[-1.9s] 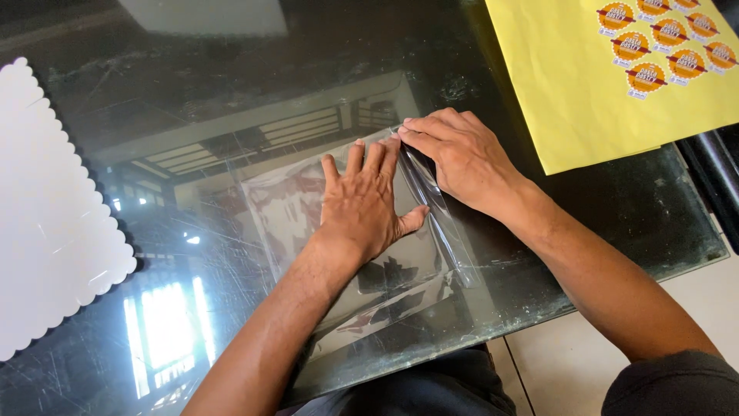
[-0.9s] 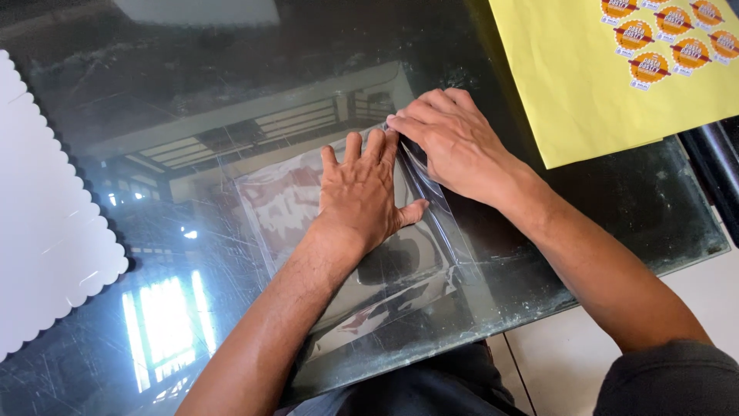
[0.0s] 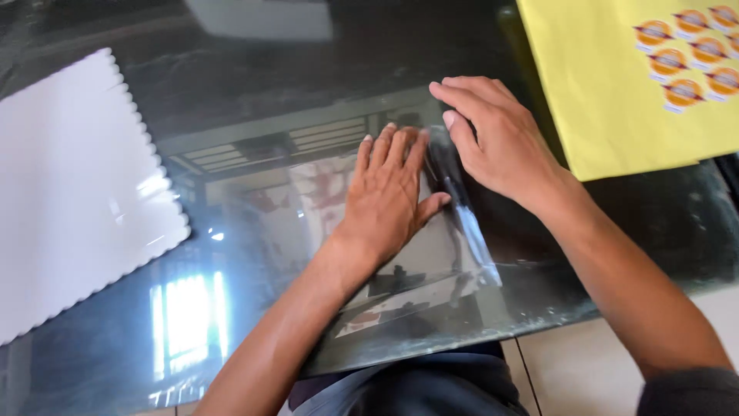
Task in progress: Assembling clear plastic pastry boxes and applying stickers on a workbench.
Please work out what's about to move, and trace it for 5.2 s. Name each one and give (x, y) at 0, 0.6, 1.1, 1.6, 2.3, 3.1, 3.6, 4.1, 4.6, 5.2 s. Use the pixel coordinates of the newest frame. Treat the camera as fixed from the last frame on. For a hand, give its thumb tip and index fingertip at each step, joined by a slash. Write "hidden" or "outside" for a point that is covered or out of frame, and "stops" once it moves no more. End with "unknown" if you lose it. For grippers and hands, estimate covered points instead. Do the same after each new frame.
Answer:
clear plastic box lid sheet: (387, 225) (390, 227) (378, 229) (375, 226) (373, 226) (351, 232) (362, 215) (368, 209) stops
left hand: (440, 200)/(417, 135) (323, 239)/(292, 200) (321, 238)/(287, 199) (321, 236)/(286, 197) (320, 236)/(286, 198) (328, 255)/(304, 206) (418, 293)/(409, 244) (410, 303)/(416, 279) (347, 311)/(343, 289) (338, 296)/(324, 301)
right hand: (454, 114)/(437, 88) (288, 158)/(275, 148) (275, 168)/(277, 167) (310, 182)/(272, 182) (301, 192)/(272, 184) (423, 262)/(398, 204) (484, 267)/(453, 254) (460, 283)/(445, 266) (460, 267)/(458, 264) (454, 271)/(464, 266)

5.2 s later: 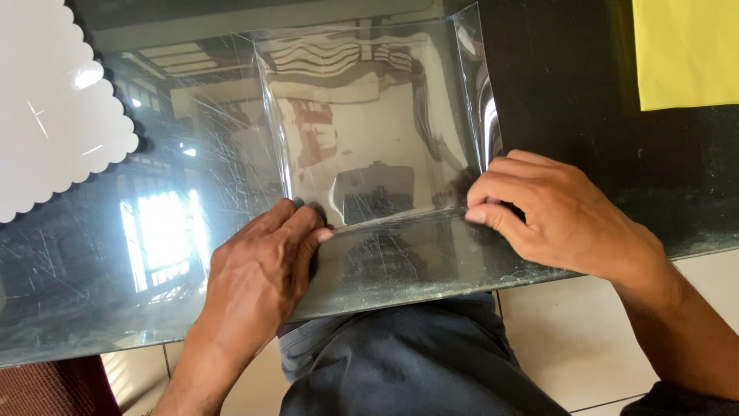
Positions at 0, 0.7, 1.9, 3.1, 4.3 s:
clear plastic box lid sheet: (381, 121) (375, 118) (350, 113) (339, 122) (329, 132)
left hand: (330, 230)/(312, 232) (320, 215)/(309, 217) (332, 214)/(323, 214) (428, 221)/(442, 187) (424, 227)/(445, 178)
right hand: (470, 214)/(483, 210) (490, 200)/(489, 196) (393, 262)/(387, 202) (462, 162)/(473, 156) (458, 164)/(471, 154)

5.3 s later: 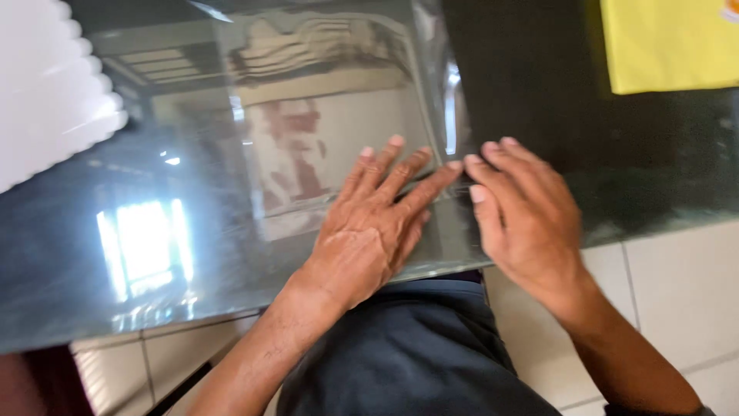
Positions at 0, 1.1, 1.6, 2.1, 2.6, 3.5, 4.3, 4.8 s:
clear plastic box lid sheet: (346, 110) (367, 99) (374, 94) (381, 91) (386, 93) (396, 94) (404, 118) (396, 113)
left hand: (423, 219)/(453, 162) (299, 267)/(283, 192) (293, 226)/(278, 211) (299, 194)/(271, 189) (296, 194)/(270, 191) (303, 191)/(266, 163) (347, 269)/(345, 184) (334, 239)/(317, 230)
right hand: (477, 188)/(475, 159) (342, 230)/(322, 202) (349, 250)/(331, 210) (341, 260)/(311, 213) (334, 263)/(306, 209) (328, 258)/(290, 210) (430, 236)/(422, 185) (459, 226)/(463, 206)

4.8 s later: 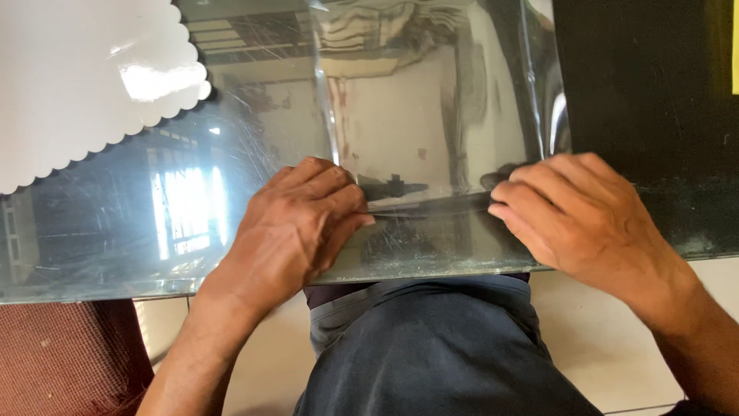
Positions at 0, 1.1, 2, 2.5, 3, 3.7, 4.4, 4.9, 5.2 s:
clear plastic box lid sheet: (439, 98) (413, 82) (392, 83) (404, 80) (420, 79) (417, 82) (417, 91) (412, 91) (383, 90)
left hand: (371, 223)/(354, 213) (368, 191)/(359, 192) (372, 197)/(357, 201) (367, 197)/(355, 163) (434, 259)/(412, 188) (443, 266)/(411, 188) (435, 265)/(409, 186) (405, 243)/(403, 181) (388, 242)/(386, 182)
right hand: (496, 217)/(502, 196) (444, 263)/(456, 192) (435, 246)/(439, 168) (436, 244)/(440, 164) (451, 238)/(443, 173) (449, 236)/(445, 173) (450, 248)/(433, 189) (470, 217)/(451, 175) (488, 194)/(462, 167)

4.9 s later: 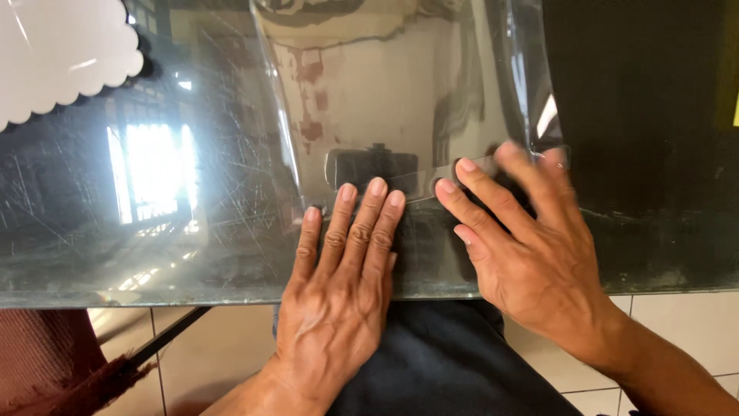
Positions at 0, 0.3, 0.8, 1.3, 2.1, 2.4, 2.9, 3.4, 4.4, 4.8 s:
clear plastic box lid sheet: (406, 92) (375, 89) (361, 81) (412, 78) (376, 90) (381, 40) hidden hidden hidden (311, 5)
left hand: (390, 257)/(391, 193) (371, 256)/(372, 193) (383, 256)/(386, 195) (352, 265)/(343, 213) (393, 242)/(365, 166) (476, 174)/(475, 171) unknown
right hand: (460, 231)/(443, 187) (480, 209)/(455, 179) (488, 218)/(477, 175) (433, 245)/(419, 194) (520, 197)/(569, 119) (571, 104)/outside unknown

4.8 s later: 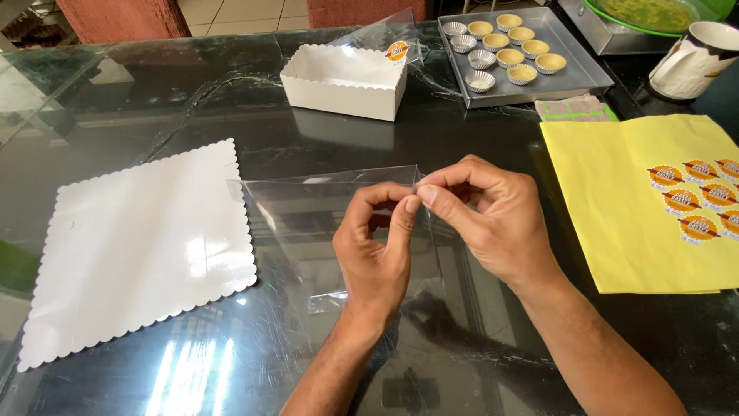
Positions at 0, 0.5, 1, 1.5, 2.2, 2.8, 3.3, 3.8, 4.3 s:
clear plastic box lid sheet: (341, 231) (350, 180) (349, 160) (351, 141) (360, 175) (373, 147) (365, 150) (362, 159) (364, 161)
left hand: (409, 199)/(405, 195) (422, 164)/(422, 166) (417, 152)/(419, 152) (424, 156)/(427, 161) (434, 244)/(421, 219) (419, 228)/(402, 208) (416, 226)/(408, 222) stops
right hand: (427, 194)/(426, 192) (434, 169)/(435, 161) (443, 157)/(445, 151) (433, 162)/(451, 141) (424, 189)/(422, 164) (428, 217)/(429, 215) (423, 219)/(426, 216) (425, 226)/(423, 222) (421, 224)/(420, 219)

